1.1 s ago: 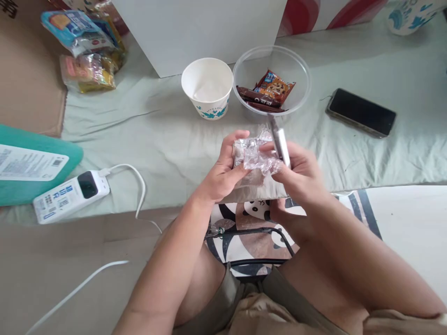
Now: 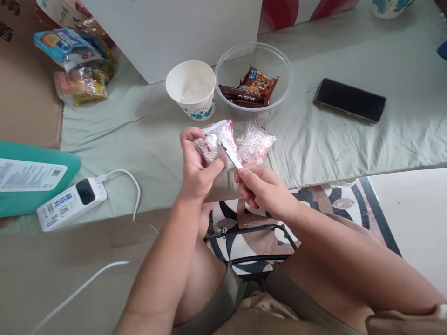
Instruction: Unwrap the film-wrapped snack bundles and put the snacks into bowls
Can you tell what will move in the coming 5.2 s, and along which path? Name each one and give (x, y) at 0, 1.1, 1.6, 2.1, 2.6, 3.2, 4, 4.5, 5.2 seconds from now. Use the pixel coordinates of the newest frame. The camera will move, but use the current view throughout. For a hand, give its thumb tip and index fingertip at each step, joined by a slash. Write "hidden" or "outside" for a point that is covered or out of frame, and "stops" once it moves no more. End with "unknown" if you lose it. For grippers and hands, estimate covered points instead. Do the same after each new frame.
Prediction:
white utility knife: (234, 159) (315, 147) stops
red and white snack packets: (217, 143) (245, 168) (244, 158) (209, 139) (228, 144) (232, 145) (268, 137) (293, 132) (290, 134)
clear plastic wrap sheet: (214, 146) (245, 156) (245, 132) (220, 161) (226, 115) (251, 162) (272, 118) (238, 129) (222, 151)
left hand: (230, 158)/(204, 129) (232, 180)/(236, 134) (230, 157)/(225, 126) (198, 131)/(206, 120) (231, 150)/(237, 142) (213, 135)/(231, 139) (267, 157)/(239, 150) (216, 128)/(209, 134) (194, 152)/(178, 131)
right hand: (230, 169)/(237, 184) (263, 166)/(263, 147) (264, 154)/(269, 145) (255, 190)/(253, 195) (241, 172)/(254, 168) (276, 149)/(278, 144) unknown

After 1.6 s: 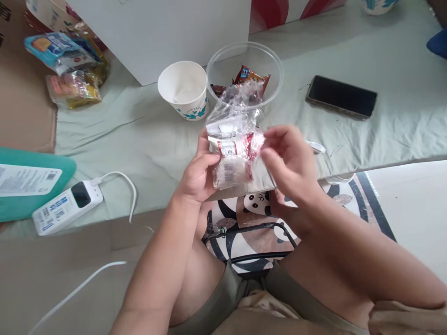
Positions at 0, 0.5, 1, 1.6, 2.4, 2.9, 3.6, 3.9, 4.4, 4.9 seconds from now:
red and white snack packets: (234, 156) (202, 138) (221, 141) (224, 144) (254, 135) (273, 129) (275, 131) (272, 136) (267, 137) (265, 138)
clear plastic wrap sheet: (236, 130) (212, 160) (216, 114) (243, 160) (260, 115) (229, 127) (215, 151) (215, 147) (198, 147) (197, 152)
left hand: (222, 156)/(217, 126) (190, 131)/(198, 120) (221, 149)/(229, 141) (205, 135)/(223, 138) (256, 154)/(229, 149) (205, 127)/(200, 134) (188, 152)/(171, 131) (166, 129)/(171, 135) (140, 125)/(142, 129) (182, 163)/(174, 164)
right hand: (255, 152)/(260, 143) (248, 187)/(246, 193) (233, 170)/(246, 166) (267, 147)/(269, 142) unknown

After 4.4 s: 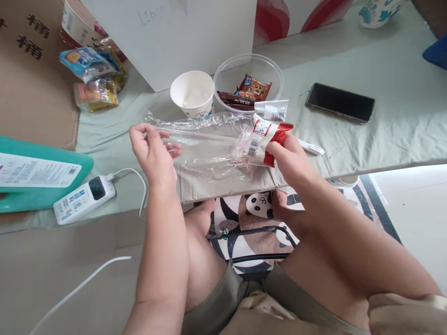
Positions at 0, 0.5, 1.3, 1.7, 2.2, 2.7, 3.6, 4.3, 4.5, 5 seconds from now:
red and white snack packets: (267, 139) (266, 140) (264, 142) (267, 140) (285, 46) (257, 73) stops
clear plastic wrap sheet: (204, 146) (203, 151) (199, 156) (204, 153) (180, 144) (181, 169) (262, 175) (237, 157) (242, 156) (231, 150)
left hand: (154, 126)/(156, 129) (189, 161)/(182, 161) (178, 164)/(175, 167) (173, 147)/(166, 154) (150, 130)/(166, 142) (159, 177)/(181, 184) (201, 161)/(238, 171) (192, 142)/(194, 151) (187, 135)/(191, 152) (185, 134)/(185, 148)
right hand: (264, 147)/(264, 141) (263, 147)/(263, 142) (260, 150)/(260, 145) (264, 147)/(263, 141) (274, 73)/(274, 45) (235, 156)/(235, 118) (275, 146)/(287, 159) (292, 127)/(280, 148) (309, 126)/(296, 130) (283, 145)/(286, 132)

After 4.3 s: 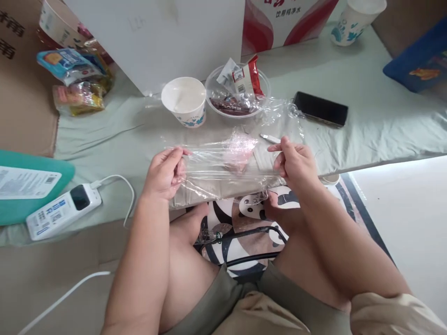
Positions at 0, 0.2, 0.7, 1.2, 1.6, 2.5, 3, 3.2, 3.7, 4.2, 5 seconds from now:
clear plastic wrap sheet: (230, 160) (234, 159) (224, 154) (225, 155) (224, 162) (227, 164) (226, 159) (229, 161) (229, 202) (238, 165) (245, 187)
left hand: (186, 146)/(188, 155) (180, 140)/(185, 157) (178, 139)/(178, 153) (189, 151)/(179, 149) (177, 158)/(156, 165) (179, 148)/(175, 148) (173, 153)/(174, 142) (183, 163)/(174, 138) (203, 189)/(208, 154) (226, 171)/(233, 167) (211, 167)/(218, 170)
right hand: (280, 131)/(270, 151) (294, 131)/(284, 135) (272, 148)/(275, 137) (268, 150)/(280, 130) (264, 155)/(267, 142) (277, 141)/(282, 139) (274, 154)/(276, 139) (272, 157)/(280, 133) (251, 185)/(244, 169) (247, 165)/(251, 168) (266, 165)/(263, 169)

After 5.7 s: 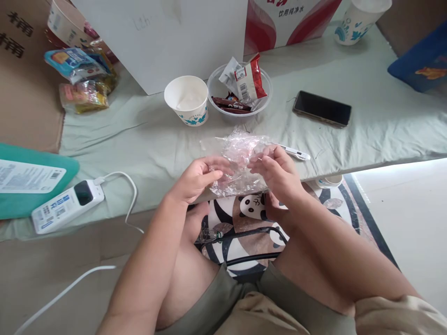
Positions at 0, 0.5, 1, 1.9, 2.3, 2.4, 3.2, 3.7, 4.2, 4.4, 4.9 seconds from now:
white utility knife: (293, 152) (293, 152) (293, 152) (293, 152) (293, 152) (293, 152) (293, 152) (293, 152) (259, 151) (242, 165) (241, 167)
clear plastic wrap sheet: (236, 169) (239, 175) (232, 163) (167, 117) (172, 111) (173, 110) (181, 101) stops
pink snack packet: (241, 149) (241, 149) (241, 149) (241, 149) (241, 149) (241, 149) (245, 155) (233, 151) (222, 153) (224, 153) (221, 149)
clear plastic wrap sheet: (241, 145) (241, 145) (241, 145) (241, 145) (241, 145) (241, 145) (245, 151) (232, 148) (222, 149) (223, 149) (220, 145)
left hand: (226, 174)/(226, 164) (215, 165)/(213, 167) (208, 159)/(199, 149) (172, 112)/(163, 118) (194, 114)/(195, 106) (197, 114)/(196, 101) (239, 151)/(240, 156) (235, 155)/(225, 147) (235, 161)/(212, 136) (238, 163)/(216, 138) (219, 152)/(201, 133)
right hand: (256, 160)/(258, 159) (259, 164)/(256, 166) (250, 170)/(255, 167) (259, 162)/(254, 165) (261, 159)/(255, 164) (260, 158)/(254, 164) (249, 162)/(245, 156) (268, 151)/(267, 141) (253, 156)/(251, 162) (237, 160)/(237, 177) (235, 175)/(240, 190)

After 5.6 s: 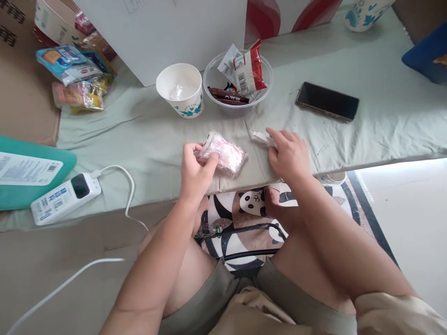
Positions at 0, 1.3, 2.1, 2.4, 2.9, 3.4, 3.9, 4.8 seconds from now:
white utility knife: (265, 140) (278, 142) stops
pink snack packet: (223, 154) (223, 153) (229, 154) (227, 151) (235, 153) (234, 153) (247, 150) (311, 21)
clear plastic wrap sheet: (222, 151) (204, 149) (206, 140) (210, 129) (219, 121) (229, 122) (219, 147) (210, 148)
left hand: (213, 153)/(199, 149) (175, 137)/(168, 138) (215, 154)/(202, 172) (228, 160)/(216, 169) (235, 162)/(227, 161) (221, 159)/(213, 167) (191, 147)/(186, 154) (164, 143)/(163, 147)
right hand: (273, 148)/(264, 133) (287, 150)/(282, 144) (262, 158)/(252, 160) (241, 162)/(239, 153) (235, 166)/(237, 148) (236, 163)/(243, 148) (243, 150)/(244, 142) (292, 53)/(302, 17)

